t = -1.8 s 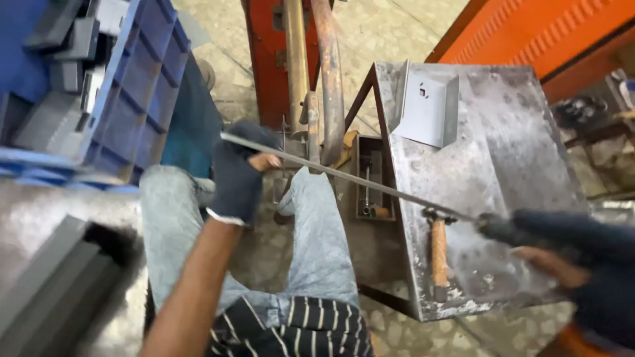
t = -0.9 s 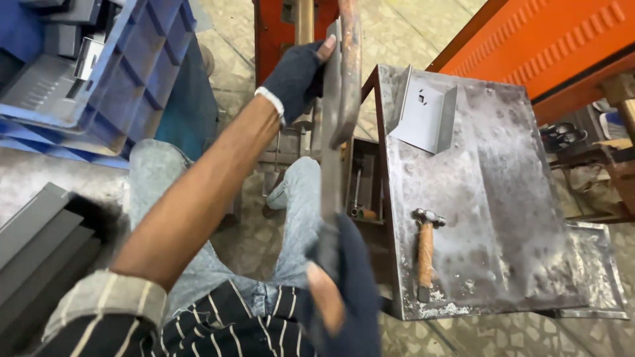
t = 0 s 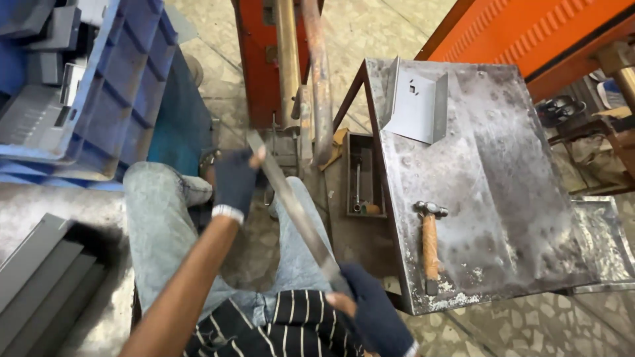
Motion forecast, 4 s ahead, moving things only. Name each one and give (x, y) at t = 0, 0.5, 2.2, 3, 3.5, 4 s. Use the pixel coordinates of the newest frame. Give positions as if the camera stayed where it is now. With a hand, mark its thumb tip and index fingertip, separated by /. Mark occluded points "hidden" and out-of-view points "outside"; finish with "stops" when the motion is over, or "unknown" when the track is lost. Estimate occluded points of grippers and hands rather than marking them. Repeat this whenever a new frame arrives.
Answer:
long metal file with black handle: (304, 228) (416, 165) hidden hidden hidden hidden
grey sheet-metal chassis: (28, 266) hidden outside hidden hidden hidden
left hand: (265, 154)/(262, 166) (258, 156)/(254, 154) outside (47, 43)/(2, 2) (34, 37)/outside (22, 65)/(15, 52)
right hand: (330, 294)/(334, 274) (407, 204)/(409, 194) (160, 226)/(164, 192) unknown

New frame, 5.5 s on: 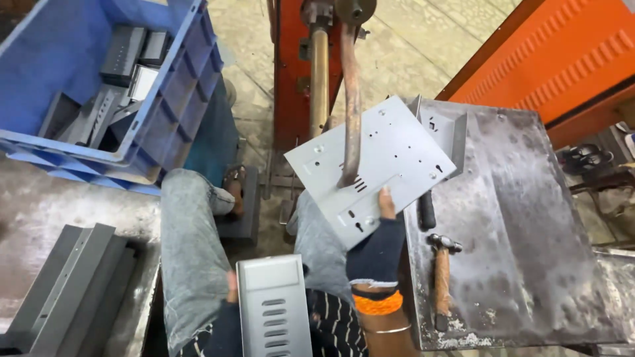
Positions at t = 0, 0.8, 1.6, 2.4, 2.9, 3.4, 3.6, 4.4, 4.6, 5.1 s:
grey sheet-metal chassis: (370, 169) (374, 173) (365, 167) (374, 127) (371, 132) (372, 153) (359, 134) (346, 110) (355, 130) (389, 152)
small louvered metal panel: hidden (285, 216) (300, 190) (312, 144) (306, 154) (328, 209) (313, 184) (303, 163) (312, 181) (348, 211)
right hand: (383, 192)/(375, 173) (363, 213)/(373, 193) (362, 203)/(364, 183) (372, 162)/(370, 147) (366, 163)/(368, 147) (388, 188)/(386, 167) (374, 168)/(372, 146) (347, 172)/(353, 152) (376, 164)/(371, 144) (408, 178)/(400, 159)

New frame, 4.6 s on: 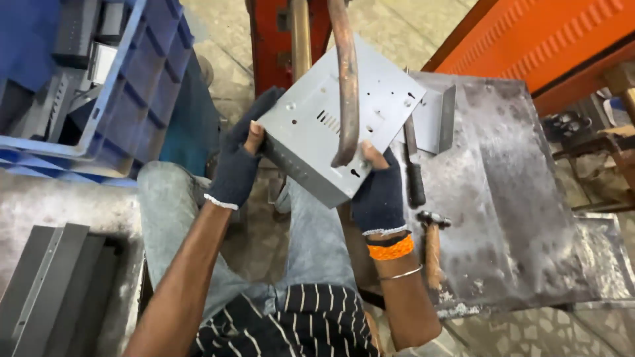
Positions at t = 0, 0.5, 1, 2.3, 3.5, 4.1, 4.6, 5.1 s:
grey sheet-metal chassis: (342, 115) (379, 138) (377, 134) (341, 123) (344, 192) (391, 179) (385, 173) (378, 154)
small louvered metal panel: (300, 173) (340, 202) (341, 204) (328, 203) (297, 173) (312, 177) (310, 173) (305, 164)
left hand: (258, 129)/(270, 100) (299, 154)/(317, 141) (302, 164)/(319, 154) (288, 199)/(278, 159) (294, 174)/(273, 150) (319, 195)/(309, 133) (316, 191)/(312, 133) (277, 156)/(302, 123)
right hand: (366, 151)/(360, 129) (400, 165)/(391, 144) (399, 165)/(398, 144) (376, 140)/(365, 125) (379, 168)/(391, 152) (355, 169)/(365, 183) (349, 156)/(361, 175) (350, 147)/(361, 161)

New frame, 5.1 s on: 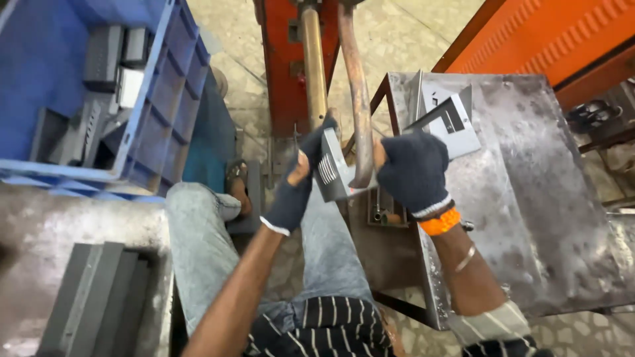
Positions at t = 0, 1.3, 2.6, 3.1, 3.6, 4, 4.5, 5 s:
grey sheet-metal chassis: (402, 154) (283, 186) (300, 132) (296, 135) (383, 275) (568, 267) (551, 271) (551, 271)
small louvered metal panel: (330, 167) (367, 203) (378, 151) (372, 166) (466, 291) (508, 261) (508, 274) (508, 274)
grey sheet-metal chassis: (87, 296) (87, 296) (87, 296) (87, 296) (84, 302) (82, 307) (78, 314) (164, 192)
left hand: (304, 160)/(326, 127) (329, 169)/(313, 183) (340, 128)/(325, 132) (332, 147)/(322, 145) (424, 286)/(402, 288) (340, 261)/(368, 240) (106, 318)/(86, 301) (26, 171)/(24, 161)
right hand: (374, 148)/(385, 162) (364, 220)/(379, 166) (404, 149)/(383, 119) (405, 160)/(369, 149) (471, 228)/(452, 252) (519, 253)/(526, 256) (296, 255)/(289, 240) (199, 235)/(218, 210)

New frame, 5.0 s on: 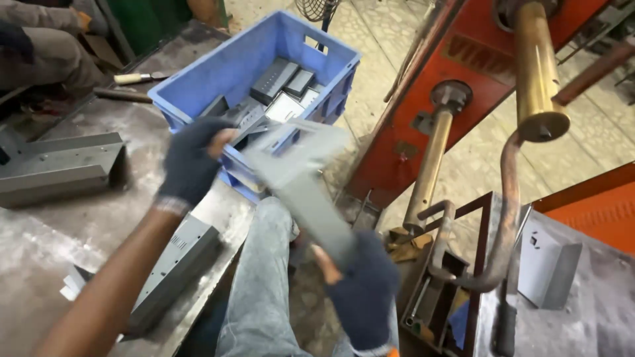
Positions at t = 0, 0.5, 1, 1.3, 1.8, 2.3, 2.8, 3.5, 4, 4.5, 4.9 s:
grey sheet-metal chassis: (313, 203) (358, 239) (487, 294) (600, 342) (505, 312) (503, 319) (521, 260) (521, 243) (530, 265) (528, 286) (533, 269)
small louvered metal panel: hidden (267, 98) (182, 111) (295, 192) (381, 285) (406, 289) (435, 245) (435, 229) (436, 253) (461, 334) (464, 324)
left hand: (233, 139)/(231, 132) (254, 89)/(257, 78) (198, 156)/(200, 132) (273, 231)/(307, 189) (372, 247)/(385, 269) (408, 256)/(434, 256) (444, 315)/(416, 214) (450, 300)/(423, 202) (425, 301)/(414, 213) (434, 276)/(448, 265) (435, 264)/(448, 264)
right hand: (317, 251)/(343, 240) (362, 282)/(385, 276) unknown

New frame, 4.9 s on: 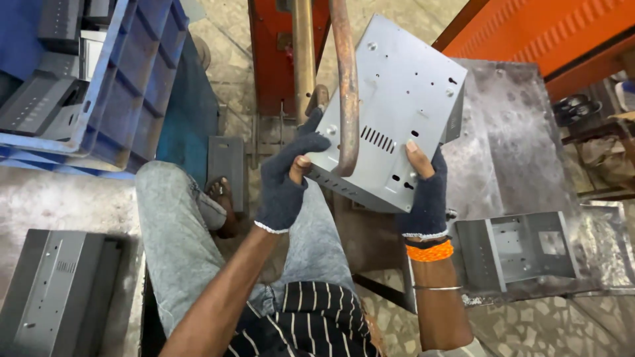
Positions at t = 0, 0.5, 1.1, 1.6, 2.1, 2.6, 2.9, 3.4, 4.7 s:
grey sheet-metal chassis: (389, 111) (384, 93) (367, 105) (341, 89) (303, 92) (353, 179) (399, 154) (399, 150) (371, 203)
small louvered metal panel: (352, 192) (361, 177) (358, 188) (324, 177) (284, 176) (309, 153) (318, 158) (317, 158) (298, 228)
left hand: (304, 151)/(321, 144) (318, 155)/(323, 126) (326, 181)/(305, 135) (282, 172)/(268, 133) (244, 161)/(236, 138) (310, 153)/(292, 121) (329, 177)/(312, 108) (326, 181)/(318, 113) (221, 222)/(251, 210)
right hand: (413, 147)/(407, 127) (417, 124)/(403, 103) (408, 120)/(392, 103) (375, 114)/(362, 97) (351, 117)/(344, 93) (381, 146)/(393, 133) (364, 139)/(375, 153) (362, 138)/(376, 157) (364, 227)/(361, 230)

